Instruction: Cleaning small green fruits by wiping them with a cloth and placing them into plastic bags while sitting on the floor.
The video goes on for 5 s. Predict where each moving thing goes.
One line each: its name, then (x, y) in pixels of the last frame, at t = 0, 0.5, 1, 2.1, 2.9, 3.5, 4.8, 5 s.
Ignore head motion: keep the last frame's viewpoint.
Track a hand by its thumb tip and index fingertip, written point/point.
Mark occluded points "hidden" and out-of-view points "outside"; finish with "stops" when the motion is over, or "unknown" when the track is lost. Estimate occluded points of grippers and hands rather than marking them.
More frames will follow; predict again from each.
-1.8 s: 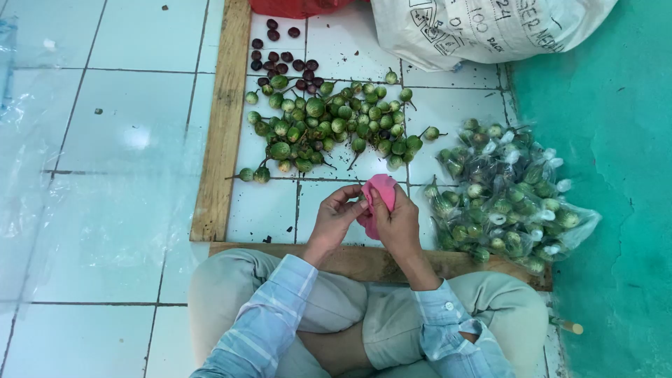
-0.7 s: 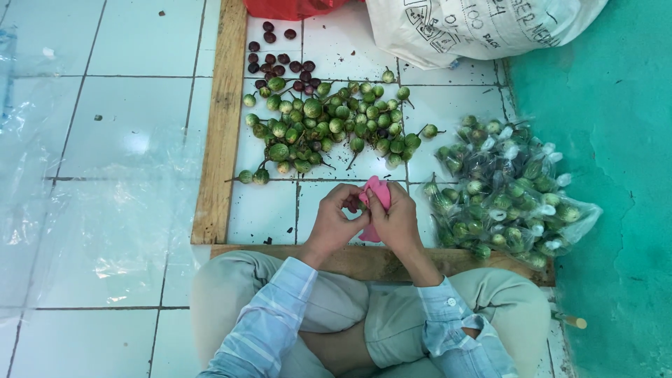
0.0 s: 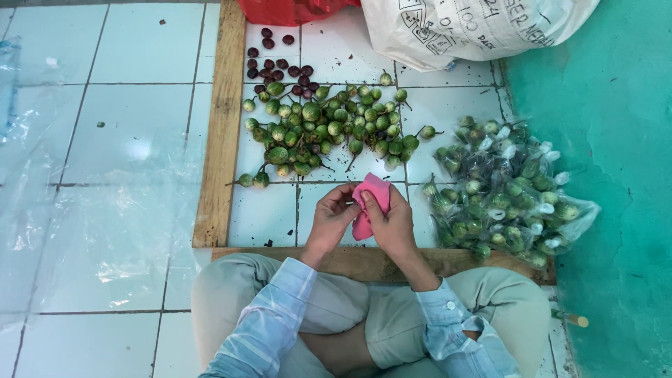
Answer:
pink cloth: (370, 203) (387, 191) (397, 187) (399, 185) (410, 166) (351, 212) (350, 226) (351, 220)
small green fruit: (357, 210) (356, 214) (358, 224) (352, 228) (352, 228) hidden hidden hidden
small green fruit: hidden hidden hidden hidden (353, 171) hidden hidden (335, 221)
left hand: (363, 204)/(360, 189) (362, 212)/(353, 209) (367, 227)/(352, 226) (360, 137)/(355, 138) (355, 183)/(357, 164) (344, 228)/(346, 227) (345, 235)/(341, 222) (337, 226)/(339, 219)
right hand: (365, 190)/(370, 198) (383, 188)/(397, 182) (409, 182)/(414, 174) (400, 182)/(406, 180) (405, 160)/(403, 165) (344, 208)/(353, 224) (344, 218)/(352, 213) (348, 216)/(355, 205)

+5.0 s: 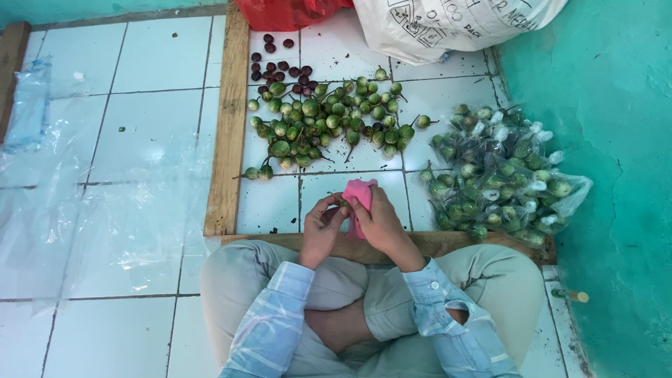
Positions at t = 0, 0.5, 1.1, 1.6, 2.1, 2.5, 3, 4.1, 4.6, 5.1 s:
pink cloth: (358, 200) (355, 200) (365, 198) (353, 210) (358, 203) (357, 216) stops
left hand: (345, 207)/(347, 201) (358, 221)/(351, 204) (337, 205)/(337, 190) (345, 213)/(342, 194) (351, 213)/(347, 192) (353, 216)/(350, 200) (353, 215)/(346, 195) (348, 209)/(346, 194) stops
right hand: (355, 195)/(361, 186) (348, 204)/(354, 201) (374, 179)/(371, 190) (341, 198)/(346, 211) (356, 190)/(352, 206) (354, 194)/(354, 211) (347, 195)/(352, 210) (356, 191)/(356, 207) stops

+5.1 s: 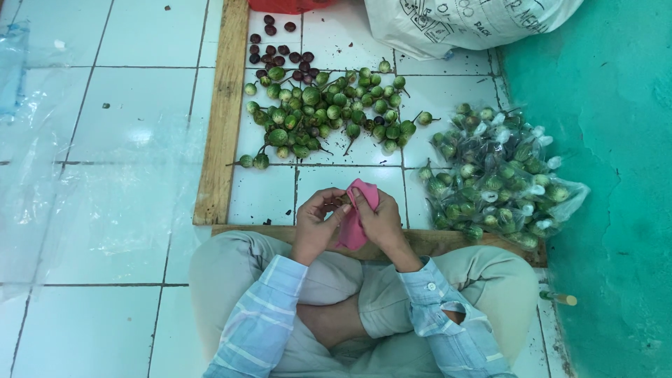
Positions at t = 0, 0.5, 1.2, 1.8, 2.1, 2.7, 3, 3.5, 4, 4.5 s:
pink cloth: (358, 210) (357, 209) (358, 208) (357, 206) (350, 212) (376, 192) (418, 186) (402, 198) (357, 248) (362, 252)
small green fruit: hidden hidden (342, 201) (342, 198) (341, 199) (338, 199) (332, 204) (318, 203) (341, 208) (365, 200)
left hand: (350, 206)/(345, 192) (347, 207)/(343, 195) (334, 198)/(336, 195) (338, 196)/(336, 191) (346, 204)/(343, 191) (337, 197)/(342, 188) (326, 195)/(340, 198) (314, 195)/(326, 197) (350, 211)/(342, 199) (354, 248)/(349, 233)
right hand: (354, 189)/(357, 207) (353, 191)/(353, 208) (348, 188)/(351, 201) (356, 187)/(353, 204) (351, 193)/(354, 212) (387, 169)/(382, 184) (424, 161)/(421, 171) (392, 185)/(396, 194) (346, 204)/(347, 204) (355, 197)/(362, 188)

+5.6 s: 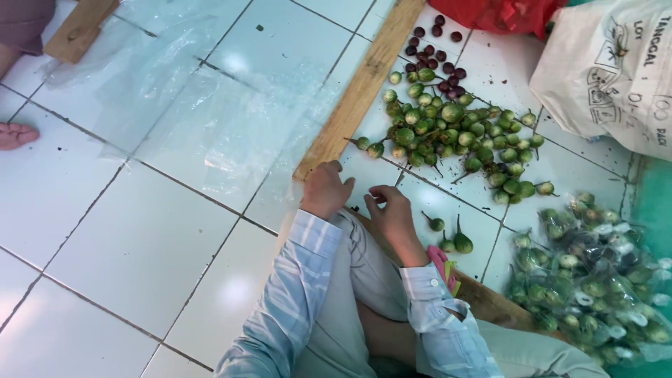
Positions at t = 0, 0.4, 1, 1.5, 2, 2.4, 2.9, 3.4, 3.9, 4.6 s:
larger green fruit with long stem: (462, 243) (462, 243) (462, 243) (462, 243) (462, 243) (462, 243) (462, 243) (462, 243) (489, 230) (493, 242)
small clear plastic bag: (289, 173) (289, 173) (284, 165) (286, 153) (328, 142) (424, 205) (447, 221) (447, 218) (444, 197) (462, 213)
left hand: (352, 180)/(341, 172) (273, 138)/(255, 128) (255, 131)/(255, 124) (259, 129)/(257, 115) (283, 134)/(281, 120) (453, 213)/(443, 193) (455, 215)/(462, 211) (456, 202)/(459, 202) (448, 194)/(452, 191) (477, 226)/(483, 225)
right hand: (367, 196)/(371, 191) (297, 152)/(299, 151) (265, 123)/(274, 116) (279, 118)/(281, 116) (356, 119)/(362, 125) (439, 188)/(444, 192) (480, 226)/(486, 221) (479, 233)/(487, 223) (497, 228)/(489, 219) (493, 240)/(500, 217)

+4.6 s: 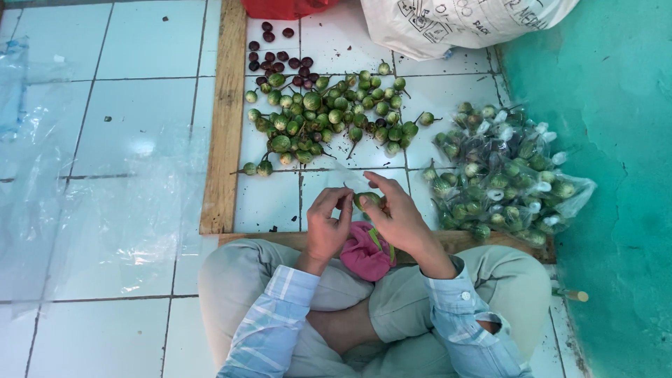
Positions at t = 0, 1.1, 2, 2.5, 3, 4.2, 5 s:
small green fruit: hidden hidden hidden hidden hidden (371, 186) (350, 201)
larger green fruit with long stem: (366, 201) (362, 200) (353, 202) hidden hidden hidden hidden
small clear plastic bag: (350, 185) (349, 183) (351, 204) (347, 205) (346, 205) (342, 207) (345, 212)
left hand: (348, 194)/(353, 190) (347, 194)/(354, 189) (340, 192)/(345, 188) (334, 191)/(339, 187) (329, 191)/(334, 187) (324, 189)/(328, 187) (337, 197)/(341, 194)
right hand: (365, 199)/(368, 174) (359, 198)/(359, 188) (364, 187)/(365, 196) (359, 198)/(355, 190) (365, 191)/(361, 185) (369, 186)/(370, 183) (346, 207)/(354, 194)

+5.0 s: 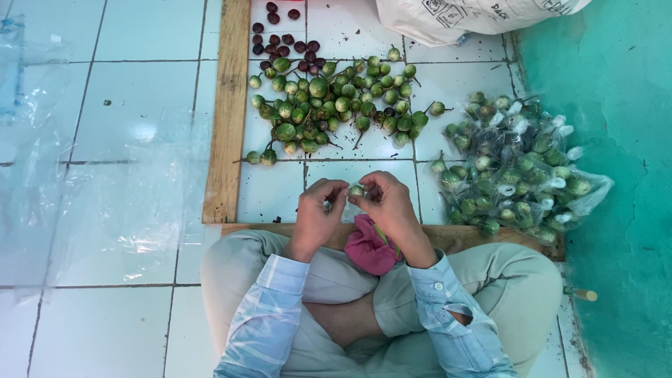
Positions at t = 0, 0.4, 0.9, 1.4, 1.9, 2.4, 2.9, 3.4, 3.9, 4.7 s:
small clear plastic bag: (352, 203) (354, 198) (351, 201) (348, 198) (349, 203) (347, 200) (337, 212) (349, 220) (370, 219) (338, 243)
left hand: (344, 188)/(348, 184) (337, 184)/(343, 184) (335, 184)/(340, 183) (336, 182)/(340, 182) (340, 182)/(344, 182) (335, 205)/(333, 198) (312, 204)/(322, 197) (334, 203)/(343, 196) (355, 208)/(360, 177) (359, 204)/(362, 219)
right hand: (353, 198)/(361, 184) (376, 172)/(370, 169) (357, 197)/(353, 190) (374, 189)/(369, 188) (352, 194)/(351, 189) (361, 190)/(358, 179) (358, 200)/(350, 189) (360, 207)/(359, 204) (376, 195)/(362, 199) (370, 213)/(366, 206)

